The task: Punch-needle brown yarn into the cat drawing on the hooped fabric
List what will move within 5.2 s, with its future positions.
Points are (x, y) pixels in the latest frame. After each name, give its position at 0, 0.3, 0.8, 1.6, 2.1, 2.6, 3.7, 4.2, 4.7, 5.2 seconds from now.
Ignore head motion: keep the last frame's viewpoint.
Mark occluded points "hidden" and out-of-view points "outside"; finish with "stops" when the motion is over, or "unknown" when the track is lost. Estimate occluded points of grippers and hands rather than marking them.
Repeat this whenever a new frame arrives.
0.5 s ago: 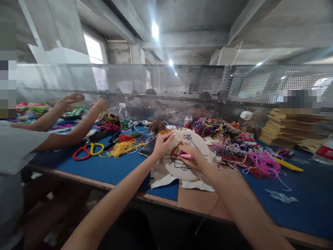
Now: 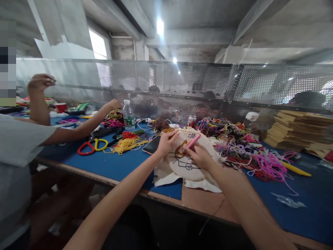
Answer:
pink punch needle: (193, 142) (194, 141) (194, 142) (192, 141) (192, 142) hidden (193, 142) (194, 143) (187, 153) (191, 143)

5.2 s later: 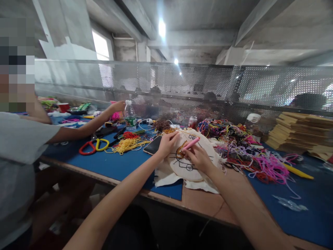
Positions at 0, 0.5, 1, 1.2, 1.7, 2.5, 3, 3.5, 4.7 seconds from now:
pink punch needle: (191, 144) (191, 143) (192, 143) (192, 143) (193, 144) (188, 145) (191, 144) (183, 149) (190, 145)

